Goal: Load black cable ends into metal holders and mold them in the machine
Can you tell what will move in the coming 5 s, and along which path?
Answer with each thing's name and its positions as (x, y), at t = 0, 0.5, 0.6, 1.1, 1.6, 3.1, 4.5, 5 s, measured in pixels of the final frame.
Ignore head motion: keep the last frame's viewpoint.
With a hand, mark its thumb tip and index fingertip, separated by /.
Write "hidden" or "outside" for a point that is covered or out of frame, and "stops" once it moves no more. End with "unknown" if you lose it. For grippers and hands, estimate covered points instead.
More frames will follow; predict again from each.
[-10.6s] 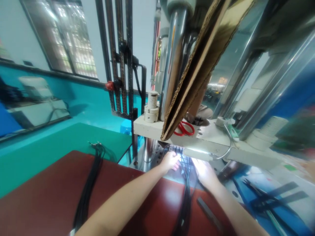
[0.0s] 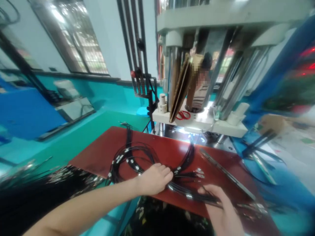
metal holder bar: (227, 174) (227, 174) (227, 174) (227, 174) (227, 174) (227, 174) (220, 170) (236, 179)
bundle of black cables: (130, 149) (139, 148) stops
left hand: (167, 183)/(169, 177) (217, 200)/(214, 186) (220, 199)/(217, 195) (207, 185)/(204, 187) (204, 177)/(203, 180) (228, 187)/(225, 189) (227, 178)/(223, 178) (225, 184)/(223, 191)

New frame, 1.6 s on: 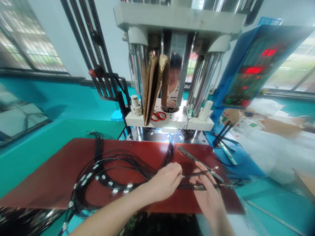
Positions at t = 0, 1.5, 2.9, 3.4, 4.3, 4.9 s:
metal holder bar: (200, 163) (200, 163) (196, 162) (208, 168) (202, 166) (203, 163)
left hand: (180, 174)/(180, 178) (201, 179)/(199, 180) (201, 170)/(197, 170) (199, 175)/(198, 182) (195, 165)/(196, 171) (198, 175)/(196, 174)
right hand: (201, 174)/(200, 165) (216, 174)/(216, 167) (218, 181)/(211, 173) (209, 176)/(208, 184) (205, 172)/(199, 168) (207, 174)/(203, 167)

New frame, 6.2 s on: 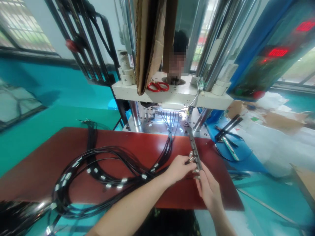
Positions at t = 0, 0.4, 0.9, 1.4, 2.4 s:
bundle of black cables: (96, 153) (95, 153) (93, 152) (91, 152) (89, 153)
left hand: (196, 163)/(194, 169) (194, 160)/(190, 167) (192, 162)/(186, 167) (191, 163)/(185, 166) (188, 159)/(184, 158)

